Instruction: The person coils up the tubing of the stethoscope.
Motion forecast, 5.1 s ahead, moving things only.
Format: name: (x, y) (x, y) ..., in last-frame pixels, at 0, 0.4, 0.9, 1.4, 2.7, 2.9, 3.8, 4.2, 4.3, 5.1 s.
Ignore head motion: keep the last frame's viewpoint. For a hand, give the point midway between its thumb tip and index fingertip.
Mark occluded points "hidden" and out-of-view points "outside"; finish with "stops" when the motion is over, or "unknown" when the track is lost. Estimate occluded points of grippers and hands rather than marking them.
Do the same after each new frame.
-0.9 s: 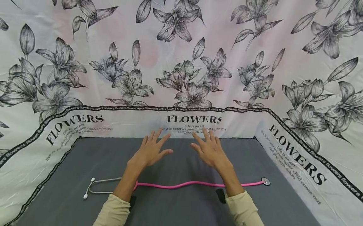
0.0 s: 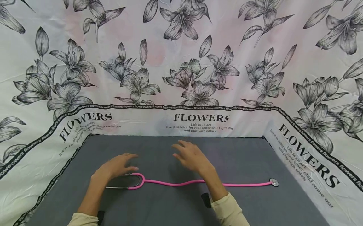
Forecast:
pink stethoscope: (184, 184) (184, 184) (167, 183) (179, 153) (203, 121) (200, 123) (187, 137) (185, 138) (185, 138) (185, 141)
left hand: (142, 163) (128, 179) (124, 182) (141, 157) (169, 123) (169, 124) (171, 127) (178, 133) (180, 135) (185, 137)
right hand: (176, 150) (166, 159) (171, 182) (186, 152) (212, 127) (210, 127) (193, 138) (187, 137) (188, 136) (187, 132)

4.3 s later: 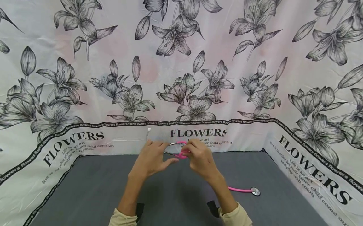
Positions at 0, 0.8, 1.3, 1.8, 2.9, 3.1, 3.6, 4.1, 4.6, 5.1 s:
pink stethoscope: (181, 155) (182, 158) (191, 150) (187, 153) (173, 145) (174, 145) (177, 147) (185, 153) stops
left hand: (176, 151) (182, 153) (185, 155) (181, 150) (172, 141) (171, 141) (174, 144) (185, 153) (187, 155) (187, 157)
right hand: (185, 152) (184, 148) (198, 145) (186, 151) (173, 162) (174, 164) (184, 152) (192, 145) stops

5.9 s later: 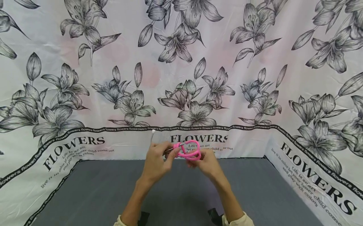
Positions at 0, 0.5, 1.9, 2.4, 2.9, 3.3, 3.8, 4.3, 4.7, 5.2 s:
pink stethoscope: (183, 151) (178, 148) (186, 153) (187, 159) (190, 167) (187, 160) (181, 148) (176, 145) (175, 145) (185, 152)
left hand: (182, 150) (178, 145) (187, 157) (187, 164) (190, 170) (187, 160) (182, 149) (176, 147) (175, 147) (185, 155)
right hand: (189, 157) (179, 160) (193, 150) (195, 153) (197, 157) (193, 155) (185, 160) (180, 164) (182, 164) (196, 152)

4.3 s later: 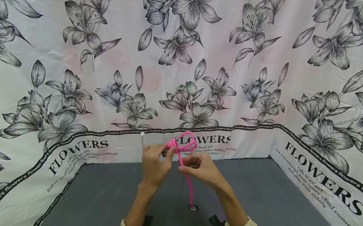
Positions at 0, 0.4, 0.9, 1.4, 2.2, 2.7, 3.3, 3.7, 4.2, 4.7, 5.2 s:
pink stethoscope: (178, 147) (176, 147) (186, 153) (190, 161) (192, 170) (188, 158) (178, 145) (172, 142) (178, 145) (182, 147) (183, 148)
left hand: (178, 149) (176, 148) (187, 156) (192, 166) (192, 174) (190, 163) (179, 150) (174, 149) (179, 152) (183, 153) (185, 153)
right hand: (182, 165) (183, 166) (197, 154) (200, 154) (199, 159) (195, 156) (182, 163) (183, 163) (192, 157) (195, 156) (197, 157)

